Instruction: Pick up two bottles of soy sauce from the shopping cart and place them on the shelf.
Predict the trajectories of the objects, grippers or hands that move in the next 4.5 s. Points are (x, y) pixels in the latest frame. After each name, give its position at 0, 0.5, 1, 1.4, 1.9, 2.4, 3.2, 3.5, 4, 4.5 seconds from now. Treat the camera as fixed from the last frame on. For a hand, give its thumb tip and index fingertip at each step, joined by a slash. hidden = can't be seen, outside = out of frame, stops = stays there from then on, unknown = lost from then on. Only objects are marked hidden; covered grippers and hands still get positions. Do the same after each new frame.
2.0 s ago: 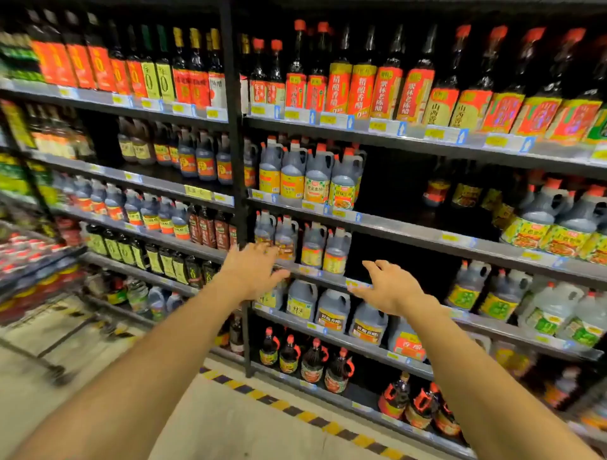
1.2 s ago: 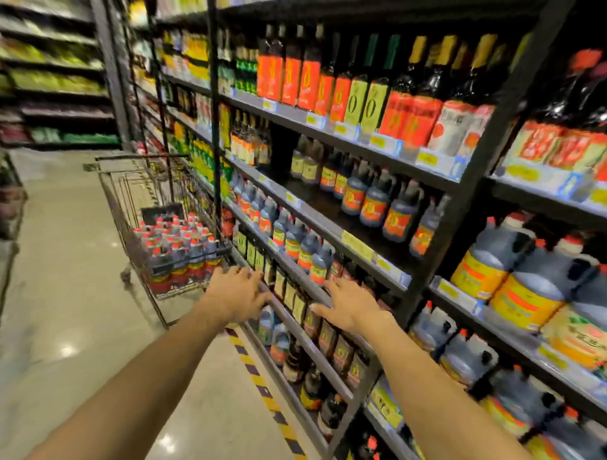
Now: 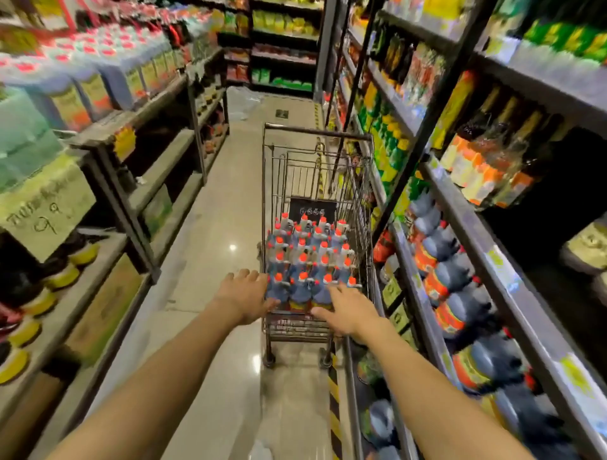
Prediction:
soy sauce bottle with red and yellow label: (278, 291) (278, 291) (278, 291) (280, 295) (282, 289) (283, 246) (310, 102) (327, 90) (426, 148) outside
soy sauce bottle with red and yellow label: (302, 292) (302, 292) (302, 292) (297, 296) (298, 290) (308, 248) (354, 123) (376, 108) (484, 186) hidden
left hand: (278, 298)/(264, 277) (285, 267)/(279, 256) (284, 278)/(281, 266) (282, 289)/(278, 286) (285, 278)/(281, 283) (287, 236)/(282, 232) (325, 56)/(324, 58) (351, 44)/(356, 46) (489, 99)/(484, 105) unknown
right hand: (311, 308)/(327, 284) (309, 271)/(319, 261) (304, 278)/(307, 266) (301, 288)/(302, 283) (300, 280)/(302, 276) (309, 239)/(316, 237) (363, 79)/(363, 83) (391, 56)/(388, 60) (537, 108)/(532, 124) unknown

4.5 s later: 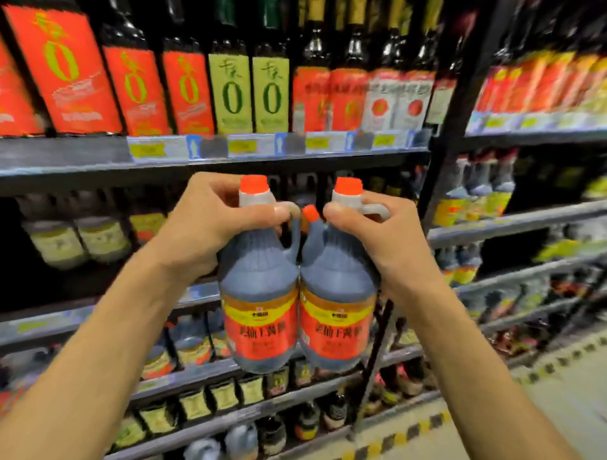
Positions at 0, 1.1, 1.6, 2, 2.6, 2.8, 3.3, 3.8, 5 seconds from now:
soy sauce bottle with red and yellow label: (259, 282) outside outside outside outside outside outside (591, 179) (552, 179)
soy sauce bottle with red and yellow label: (339, 282) outside outside outside outside outside outside outside (566, 177)
left hand: (289, 212)/(278, 214) outside outside outside outside outside outside outside/(602, 160) (579, 185)/(550, 178)
right hand: (325, 205)/(329, 221) outside outside outside outside outside outside outside (578, 185)/(566, 172)

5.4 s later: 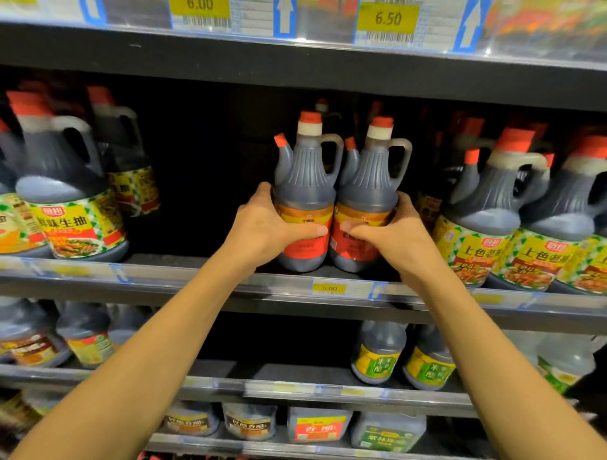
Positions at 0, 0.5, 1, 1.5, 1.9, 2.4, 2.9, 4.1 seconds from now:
soy sauce bottle with red and yellow label: (304, 199) (311, 182) (313, 177) (314, 177) (313, 176) (315, 176) (317, 173) (322, 185)
soy sauce bottle with red and yellow label: (365, 203) (362, 184) (362, 179) (364, 178) (372, 179) (375, 178) (376, 179) (398, 191)
left hand: (327, 226)/(288, 195) (331, 205)/(297, 180) (332, 204)/(300, 182) (334, 209)/(297, 186) (333, 207)/(298, 188) (333, 208)/(299, 185) (335, 207)/(301, 186) (218, 373)/(199, 305)
right hand: (342, 225)/(374, 194) (342, 205)/(349, 189) (339, 202)/(358, 193) (339, 197)/(350, 192) (350, 199)/(360, 192) (351, 198)/(362, 187) (351, 197)/(363, 193) (325, 370)/(353, 304)

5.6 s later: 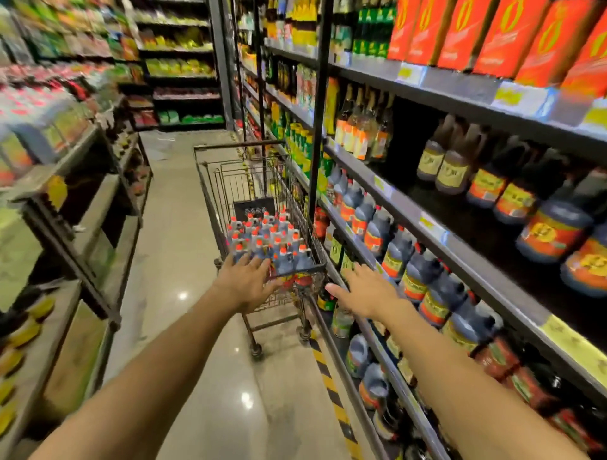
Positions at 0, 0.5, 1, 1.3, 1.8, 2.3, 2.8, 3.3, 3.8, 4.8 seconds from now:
soy sauce bottle with red and yellow label: (284, 268) (284, 268) (284, 268) (284, 268) (288, 268) (273, 276) (268, 282) (269, 287) (264, 261) (259, 133)
soy sauce bottle with red and yellow label: (303, 267) (303, 267) (303, 267) (303, 267) (301, 266) (288, 271) (288, 275) (291, 282) (285, 255) (289, 133)
left hand: (281, 278)/(267, 255) (279, 226)/(271, 216) (279, 229)/(271, 225) (281, 245)/(276, 246) (282, 261)/(280, 257) (268, 268)/(268, 264) (275, 279)/(261, 274) (274, 287)/(265, 277) (273, 255)/(260, 254) (263, 121)/(260, 121)
right hand: (327, 285)/(346, 272) (306, 230)/(317, 223) (293, 231)/(301, 229) (291, 246)/(295, 240) (307, 260)/(298, 255) (294, 262)/(284, 261) (291, 271)/(290, 262) (289, 284)/(287, 276) (281, 255)/(284, 245) (284, 122)/(288, 121)

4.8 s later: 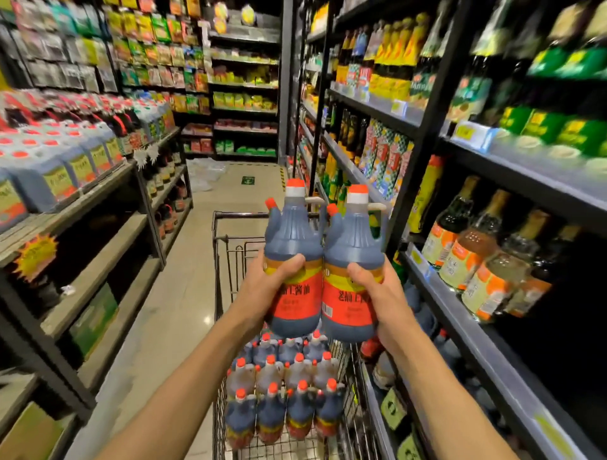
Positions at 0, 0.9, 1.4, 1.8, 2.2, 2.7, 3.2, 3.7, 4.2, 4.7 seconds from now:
soy sauce bottle with red and yellow label: (293, 266) outside hidden hidden hidden hidden hidden hidden hidden hidden
left hand: (303, 258)/(298, 242) outside unknown

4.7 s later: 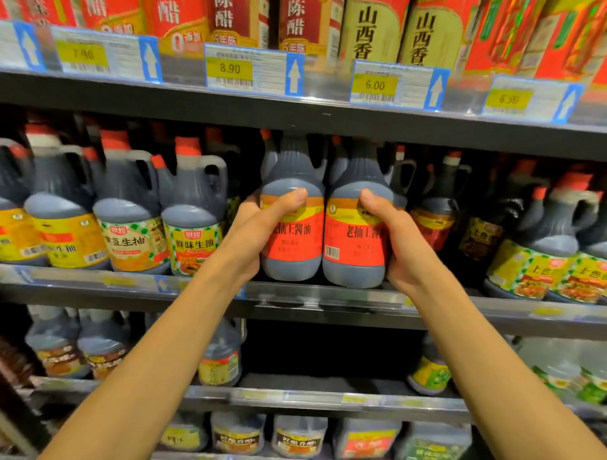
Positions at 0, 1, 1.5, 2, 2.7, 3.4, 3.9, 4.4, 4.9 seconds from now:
soy sauce bottle with red and yellow label: (292, 209) (290, 219) (291, 218) (288, 207) (285, 198) (280, 197) stops
soy sauce bottle with red and yellow label: (358, 214) (346, 224) (345, 222) (336, 209) (331, 200) (331, 201) (331, 200) (331, 206) (331, 206)
left hand: (306, 195)/(300, 193) (304, 242)/(293, 210) (312, 213)/(268, 210) (308, 201)/(277, 200) (309, 196)/(273, 192) (299, 195)/(273, 191) (301, 195)/(265, 190) (291, 222)/(264, 215) (254, 324)/(243, 286)
right hand: (357, 194)/(341, 198) (343, 237)/(336, 215) (336, 220)/(346, 210) (326, 204)/(341, 201) (318, 190)/(343, 198) (316, 190)/(344, 197) (314, 191)/(347, 198) (322, 222)/(343, 223) (342, 322)/(359, 293)

